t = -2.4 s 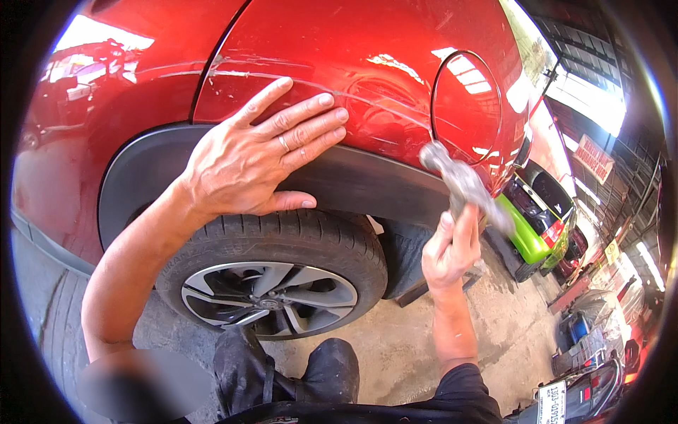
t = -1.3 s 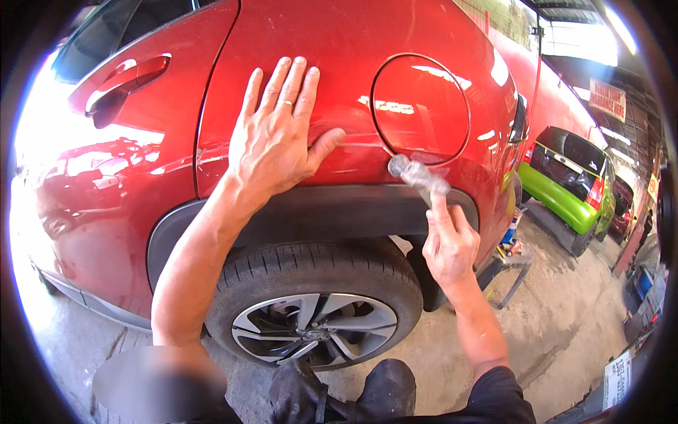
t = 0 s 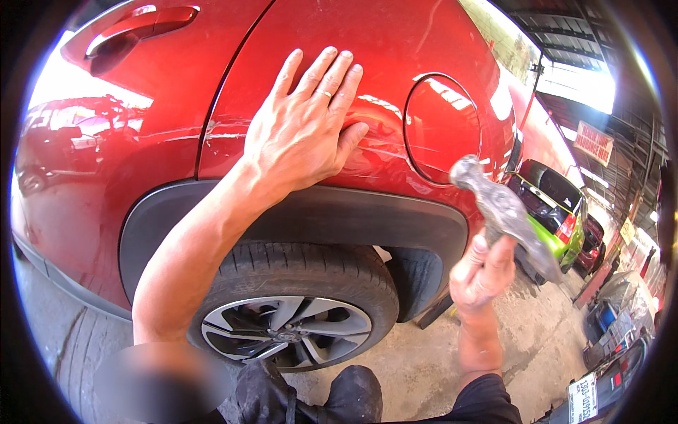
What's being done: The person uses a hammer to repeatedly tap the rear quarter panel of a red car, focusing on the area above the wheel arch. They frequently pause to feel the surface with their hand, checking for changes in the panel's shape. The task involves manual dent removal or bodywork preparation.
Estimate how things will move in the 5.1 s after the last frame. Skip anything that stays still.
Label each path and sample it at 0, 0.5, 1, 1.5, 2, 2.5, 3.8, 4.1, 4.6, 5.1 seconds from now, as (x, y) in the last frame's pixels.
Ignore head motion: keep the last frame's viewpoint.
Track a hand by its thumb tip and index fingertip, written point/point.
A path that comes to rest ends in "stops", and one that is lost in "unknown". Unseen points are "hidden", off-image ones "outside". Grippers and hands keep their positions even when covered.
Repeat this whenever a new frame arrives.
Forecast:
metal body hammer with yellow handle: (498, 219) (436, 178) (472, 184) (438, 181) (449, 183) (496, 188) (478, 196) (465, 177) (387, 336) (344, 372)
left hand: (362, 122)/(356, 68) (361, 122)/(355, 68) (359, 123)/(354, 69) (354, 113)/(355, 67) (299, 51)/(294, 10) unknown
right hand: (472, 235)/(487, 213) (445, 213)/(447, 185) (461, 213)/(475, 183) (446, 213)/(450, 184) (455, 214)/(462, 185) (472, 209)/(491, 179) (459, 217)/(477, 189) (462, 212)/(480, 183) (374, 352)/(386, 334) (351, 386)/(338, 370)

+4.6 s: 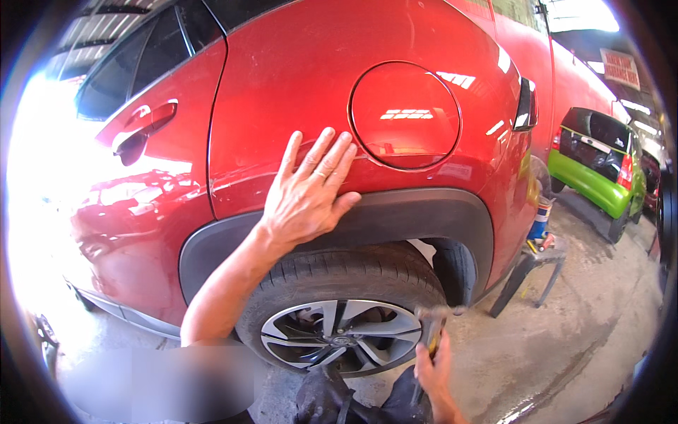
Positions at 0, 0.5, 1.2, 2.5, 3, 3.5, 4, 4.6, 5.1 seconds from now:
metal body hammer with yellow handle: (433, 331) (392, 370) (454, 260) (452, 181) (428, 183) (435, 206) (436, 213) (405, 216) (423, 232)
left hand: (355, 199)/(350, 148) (370, 233)/(375, 192) (352, 228)/(332, 177) (324, 219)/(292, 176) (324, 231)/(288, 189) (324, 235)/(290, 194) (324, 234)/(290, 194) (335, 254)/(302, 209) (330, 254)/(302, 210)
right hand: (420, 349)/(433, 330) (396, 383)/(388, 368) (441, 288)/(454, 263) (448, 221)/(449, 193) (438, 219)/(435, 193) (433, 231)/(426, 214) (432, 234)/(439, 211) (406, 243)/(403, 221) (403, 244)/(398, 228)

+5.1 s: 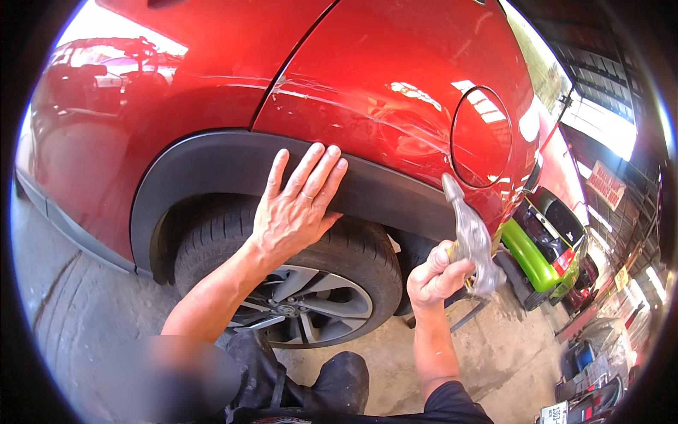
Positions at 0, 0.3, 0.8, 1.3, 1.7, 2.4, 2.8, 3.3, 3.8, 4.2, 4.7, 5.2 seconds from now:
metal body hammer with yellow handle: (467, 242) (470, 253) (463, 232) (440, 210) (468, 239) (456, 223) (422, 194) (523, 179) (501, 167) (486, 162) (489, 143) (516, 147)
right hand: (433, 243)/(455, 231) (435, 249)/(456, 238) (436, 243)/(470, 238) (433, 242)/(467, 230) (434, 249)/(461, 234) (419, 233)/(444, 223) (413, 221)/(426, 199) (500, 203)/(532, 181) (488, 199)/(518, 175) (470, 199)/(500, 174) (489, 182)/(519, 156) (487, 176)/(511, 145)

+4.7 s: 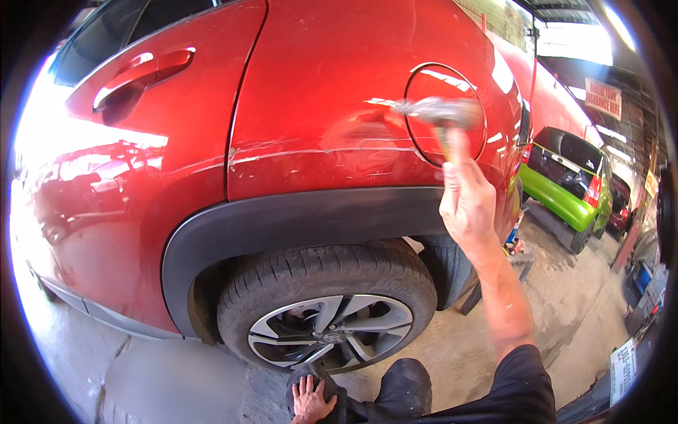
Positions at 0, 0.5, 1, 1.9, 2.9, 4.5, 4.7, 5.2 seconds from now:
metal body hammer with yellow handle: (442, 125) (470, 116) (452, 97) (411, 109) (416, 105) (437, 82) (439, 77) (429, 102)
right hand: (460, 163)/(476, 124) (455, 158)/(461, 117) (447, 147)/(452, 104) (432, 146)/(418, 105) (419, 163)/(400, 125) (445, 138)/(444, 94) (450, 136)/(447, 93) (448, 143)/(445, 102)

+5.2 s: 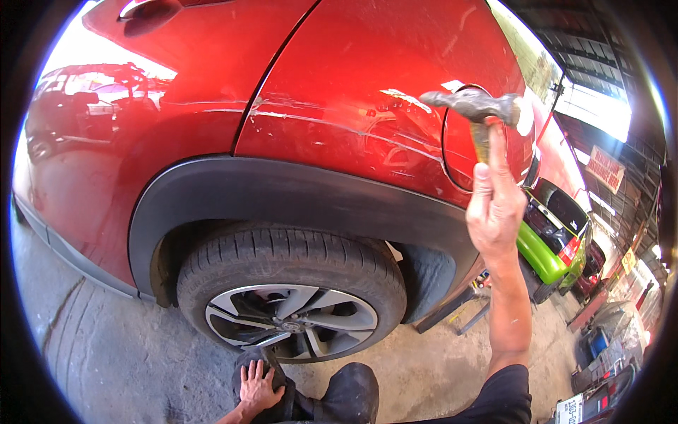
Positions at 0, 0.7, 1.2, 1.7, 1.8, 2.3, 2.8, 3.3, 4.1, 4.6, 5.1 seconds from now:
metal body hammer with yellow handle: (478, 120) (488, 148) (485, 141) (501, 153) (496, 161) (477, 140) (525, 178) (492, 221) (527, 164) (492, 94) (475, 99)
right hand: (481, 165)/(494, 126) (471, 182)/(483, 145) (467, 176)/(486, 138) (489, 188)/(506, 157) (480, 191)/(495, 158) (478, 179)/(501, 144) (500, 215)/(530, 191) (473, 251)/(496, 224) (518, 189)/(519, 169) (499, 139)/(505, 97) (471, 145)/(480, 100)

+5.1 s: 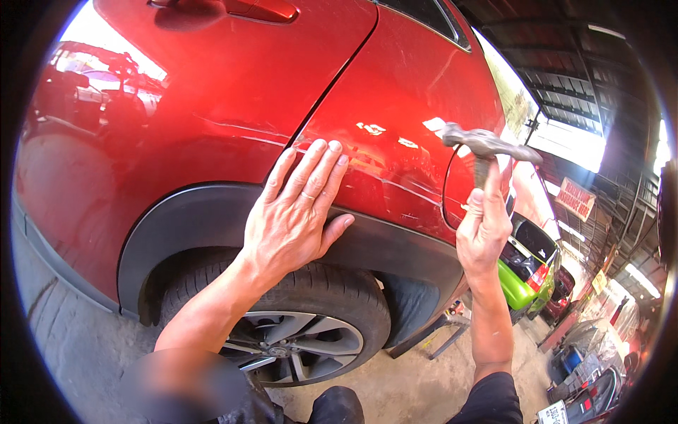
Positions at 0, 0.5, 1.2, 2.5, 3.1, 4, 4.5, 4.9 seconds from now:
metal body hammer with yellow handle: (484, 157) (448, 153) (479, 141) (490, 146) (456, 116) (465, 117) (429, 111) (437, 158)
right hand: (474, 195)/(490, 160) (460, 190)/(462, 150) (477, 176)/(487, 141) (485, 178)/(500, 147) (467, 159)/(476, 115) (446, 159)/(459, 119) (442, 155)/(451, 111) (444, 184)/(453, 151)

